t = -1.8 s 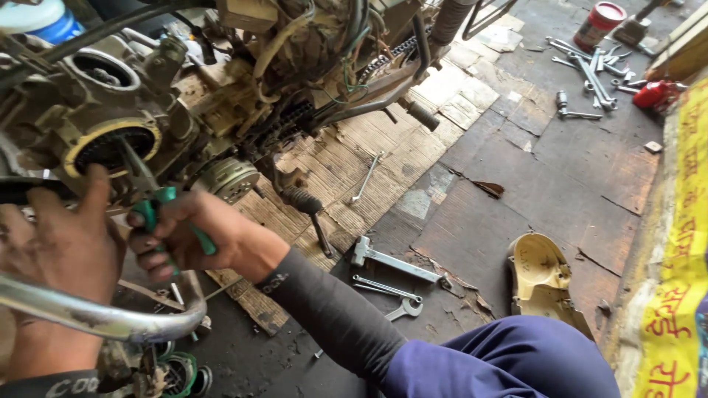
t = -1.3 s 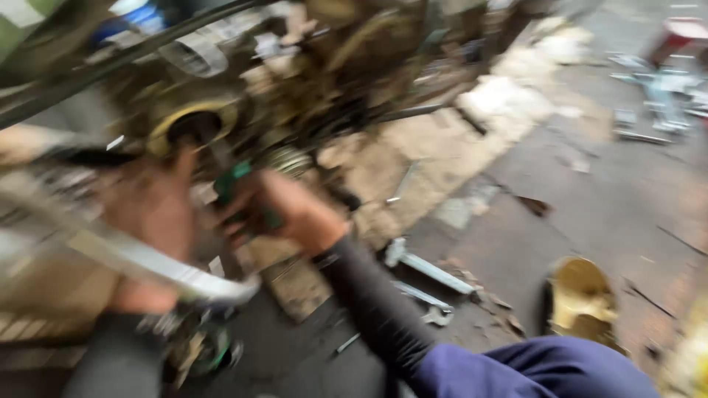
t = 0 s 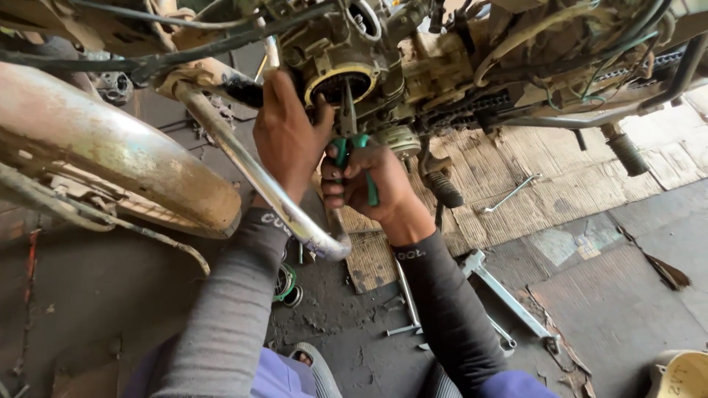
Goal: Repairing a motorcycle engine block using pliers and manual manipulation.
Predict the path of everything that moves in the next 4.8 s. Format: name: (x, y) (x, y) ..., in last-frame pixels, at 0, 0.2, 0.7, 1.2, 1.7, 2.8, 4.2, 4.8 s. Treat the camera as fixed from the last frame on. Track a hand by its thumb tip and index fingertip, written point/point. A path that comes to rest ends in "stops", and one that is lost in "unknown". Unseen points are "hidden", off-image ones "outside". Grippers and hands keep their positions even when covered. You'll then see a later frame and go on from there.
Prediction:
left hand: (323, 100)/(288, 86) (321, 100)/(289, 94) (320, 111)/(282, 92) (308, 98)/(280, 88) (314, 97)/(286, 94) (322, 77)/(313, 67) (369, 72)/(347, 65) (363, 83)/(349, 63)
right hand: (352, 170)/(343, 157) (354, 172)/(344, 159) (364, 161)/(343, 154) (368, 156)/(347, 152) (372, 159)/(352, 153) (372, 161)/(353, 156) (360, 172)/(350, 163) (348, 174)/(351, 169)

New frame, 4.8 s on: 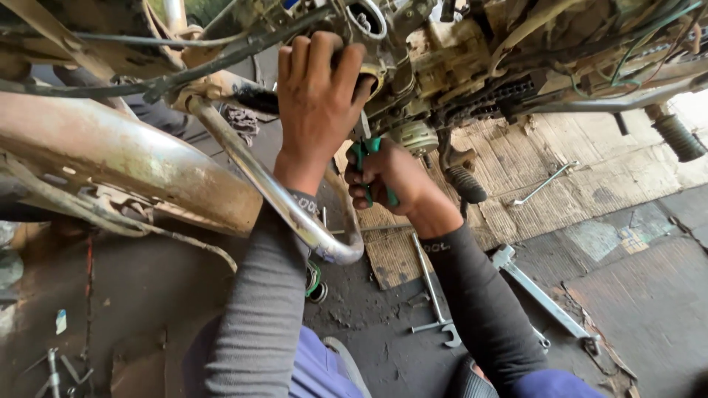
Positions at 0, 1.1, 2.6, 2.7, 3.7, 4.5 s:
green-handled needle-nose pliers: (366, 138) (368, 134) (369, 134) (368, 135) (377, 135) (384, 131)
left hand: (375, 77)/(356, 58) (343, 79)/(339, 68) (330, 103)/(282, 77) (329, 103)/(283, 78) (323, 100)/(295, 95) (339, 110)/(301, 80)
right hand: (364, 172)/(367, 167) (375, 170)/(363, 159) (389, 168)/(367, 160) (389, 167)/(368, 161) (400, 167)/(378, 160) (404, 163)/(384, 159)

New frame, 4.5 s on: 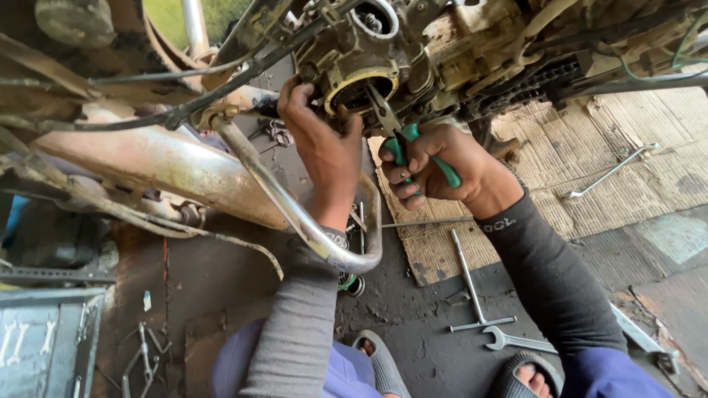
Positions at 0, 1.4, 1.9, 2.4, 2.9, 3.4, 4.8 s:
left hand: (352, 109)/(307, 84) (353, 108)/(322, 99) (347, 121)/(314, 114) (345, 163)/(330, 109) (354, 170)/(330, 112) (355, 156)/(332, 107) (339, 168)/(338, 112)
right hand: (417, 164)/(397, 160) (419, 166)/(400, 154) (416, 162)/(396, 154) (417, 156)/(396, 151) (421, 158)/(398, 154) (420, 160)/(398, 154) (431, 152)/(407, 151)

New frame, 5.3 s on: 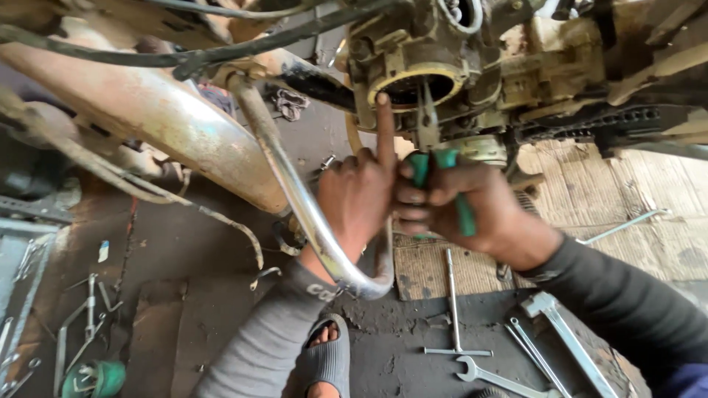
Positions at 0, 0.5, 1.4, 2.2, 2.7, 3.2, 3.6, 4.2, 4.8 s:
green-handled needle-nose pliers: (430, 148) (411, 147) (415, 151) (431, 148) (431, 148) (431, 153) (432, 153) (426, 149) (431, 146)
left hand: (381, 162)/(376, 103) (353, 165)/(362, 116) (390, 100)/(337, 67) (380, 104)/(346, 95) (379, 102)/(353, 96) (384, 104)/(360, 93) (382, 105)/(358, 91) (395, 85)/(352, 85) (392, 95)/(349, 75)
right hand: (441, 201)/(429, 182) (419, 197)/(406, 174) (433, 197)/(411, 174) (447, 198)/(426, 178) (446, 195)/(426, 177) (442, 203)/(426, 180) (442, 203)/(426, 181) (438, 196)/(421, 178) (442, 195)/(425, 176)

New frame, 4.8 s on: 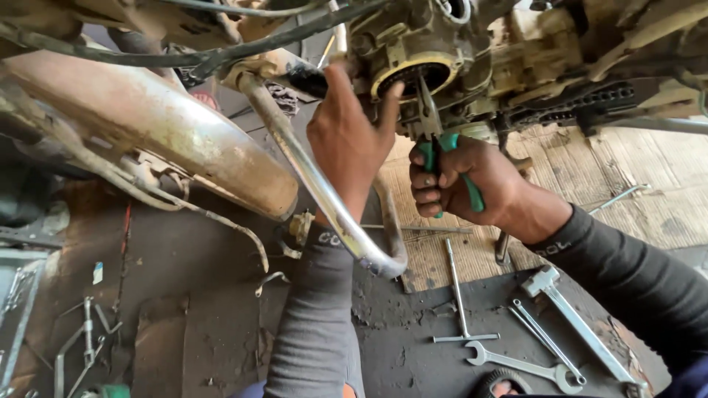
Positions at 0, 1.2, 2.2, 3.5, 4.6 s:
green-handled needle-nose pliers: (433, 132) (434, 137) (432, 152) (438, 146) (497, 180)
left hand: (390, 85)/(346, 67) (386, 107)/(390, 77) (407, 79)/(361, 47) (407, 75)/(366, 11) (393, 84)/(373, 39)
right hand: (447, 179)/(428, 162) (454, 176)/(422, 164) (438, 165)/(440, 159) (446, 152)/(437, 151) (476, 226)/(475, 198)

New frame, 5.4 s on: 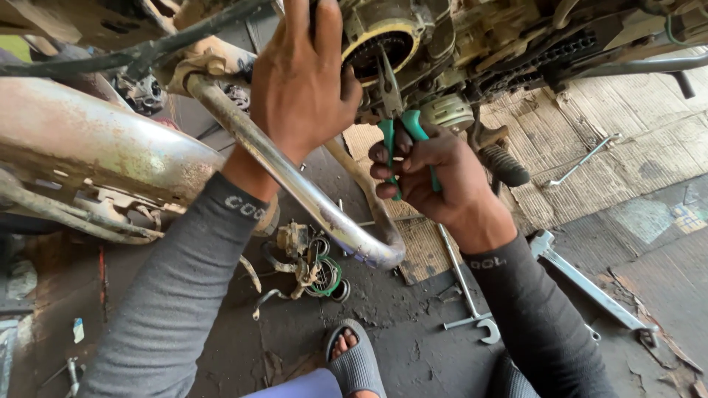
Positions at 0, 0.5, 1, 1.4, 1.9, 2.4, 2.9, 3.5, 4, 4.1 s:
green-handled needle-nose pliers: (395, 112) (392, 113) (397, 114) (403, 120) (419, 114) (422, 112) (402, 125) (413, 122) (419, 124) (419, 121)
left hand: (342, 69)/(326, 20) (352, 69)/(307, 12) (352, 79)/(293, 29) (352, 80)/(296, 35) (360, 79)/(310, 36) (364, 74)/(310, 33) (356, 165)/(356, 110) (336, 141)/(352, 91) (327, 135)/(350, 89) (328, 137)/(348, 92)
right hand: (413, 164)/(411, 145) (414, 169)/(411, 142) (416, 170)/(419, 146) (422, 167)/(423, 149) (437, 157)/(425, 132) (442, 152)/(429, 136) (419, 169)/(415, 149) (432, 171)/(420, 147) (440, 166)/(425, 147) (442, 164)/(434, 147)

